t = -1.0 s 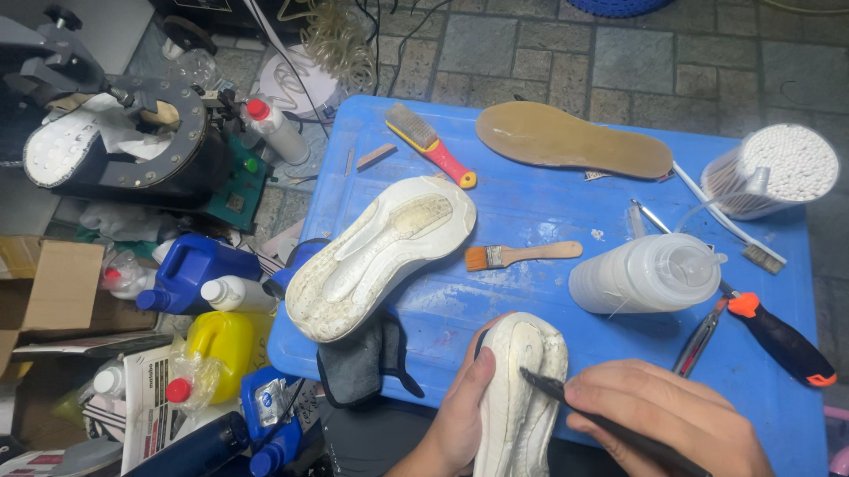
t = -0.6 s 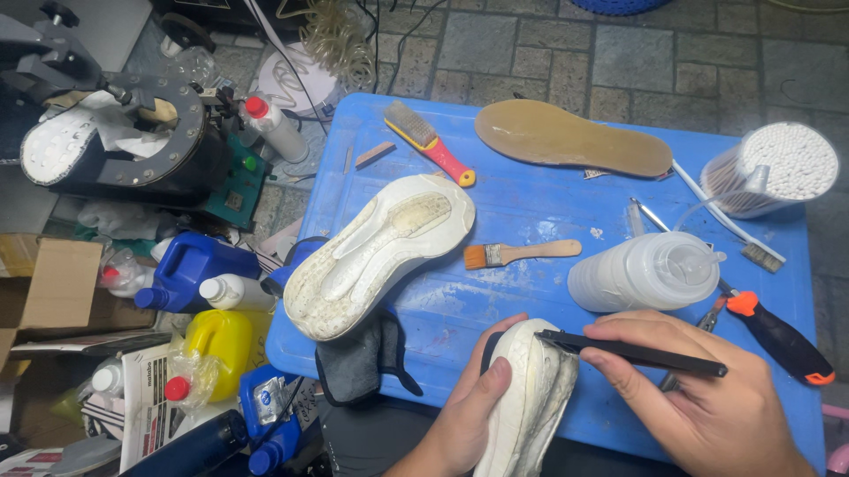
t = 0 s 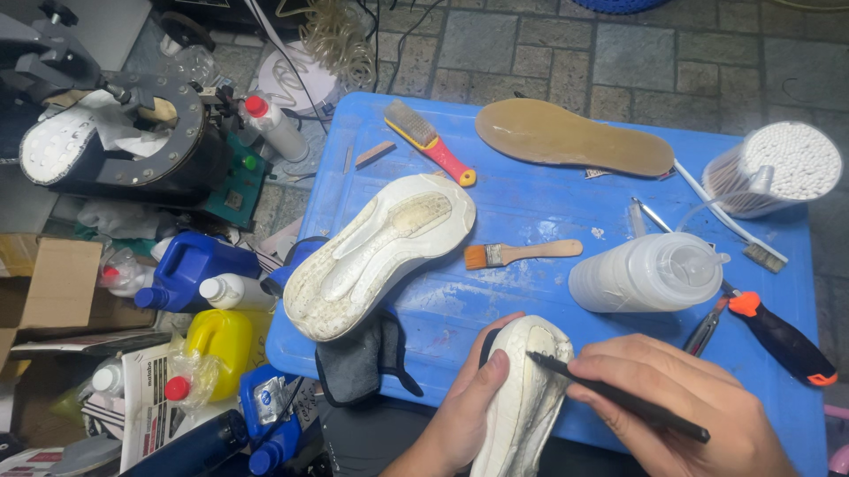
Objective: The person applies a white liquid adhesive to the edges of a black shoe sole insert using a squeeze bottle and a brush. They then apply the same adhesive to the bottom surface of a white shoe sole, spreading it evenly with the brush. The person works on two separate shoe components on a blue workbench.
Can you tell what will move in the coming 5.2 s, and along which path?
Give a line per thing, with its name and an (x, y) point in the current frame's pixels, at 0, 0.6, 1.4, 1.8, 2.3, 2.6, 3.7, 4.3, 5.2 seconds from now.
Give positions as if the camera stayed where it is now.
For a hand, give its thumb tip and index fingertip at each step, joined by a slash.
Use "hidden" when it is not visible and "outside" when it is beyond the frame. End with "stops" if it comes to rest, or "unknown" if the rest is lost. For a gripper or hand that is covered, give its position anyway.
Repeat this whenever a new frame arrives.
white sneaker with worn sole: (521, 401) (523, 400) (519, 402) (518, 396) (516, 396) (516, 399) (491, 386) (472, 382) (479, 387)
black brush: (618, 396) (615, 415) (604, 418) (636, 392) (627, 351) (621, 384) (745, 386) (635, 368) (603, 343)
translucent squeeze bottle of white adhesive: (645, 274) (645, 274) (645, 274) (645, 274) (645, 274) (645, 274) (645, 274) (645, 274) (625, 274)
left hand: (497, 349)/(524, 322) (494, 340)/(532, 322) (491, 333)/(557, 350) (480, 328)/(548, 346) (476, 327)/(546, 343) (475, 331)/(544, 342) (425, 317)/(524, 323) (406, 311)/(495, 310) (424, 319)/(491, 300)
right hand: (582, 397)/(584, 360) (586, 420)/(583, 386) (608, 436)/(583, 397) (600, 398)/(604, 365) (598, 366)/(599, 336) (586, 377)/(598, 343) (765, 412)/(782, 393) (708, 314)/(624, 321) (668, 259)/(615, 245)

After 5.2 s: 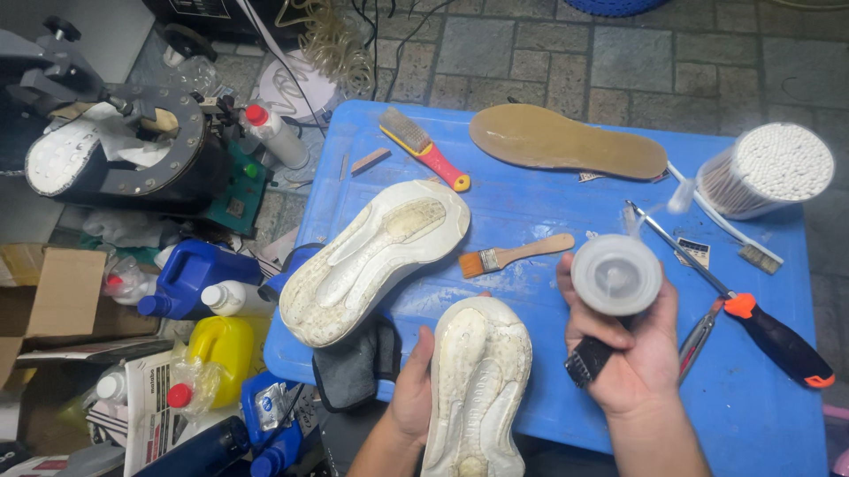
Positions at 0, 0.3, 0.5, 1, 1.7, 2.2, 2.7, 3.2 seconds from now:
white sneaker with worn sole: (476, 392) (494, 395) (500, 394) (501, 394) (497, 391) (492, 387) (489, 385) (486, 381)
black brush: (600, 347) (736, 335) (748, 341) (740, 348) (756, 359) (755, 365) (748, 374) (724, 387)
translucent squeeze bottle of white adhesive: (617, 278) (716, 275) (701, 278) (689, 283) (706, 288) (707, 293) (708, 308) (684, 327)
left hand: (421, 324)/(487, 305) (441, 328)/(514, 326) (448, 330)/(521, 332) (450, 328)/(518, 325) (440, 322)/(529, 332) (433, 316)/(522, 326) (431, 310)/(521, 320) (427, 306)/(507, 307)
right hand: (663, 262)/(610, 248) (740, 304)/(688, 280) (708, 317)/(696, 292) (672, 324)/(677, 295) (697, 329)/(718, 287) (696, 335)/(712, 304) (685, 347)/(695, 313) (664, 366)/(673, 313)

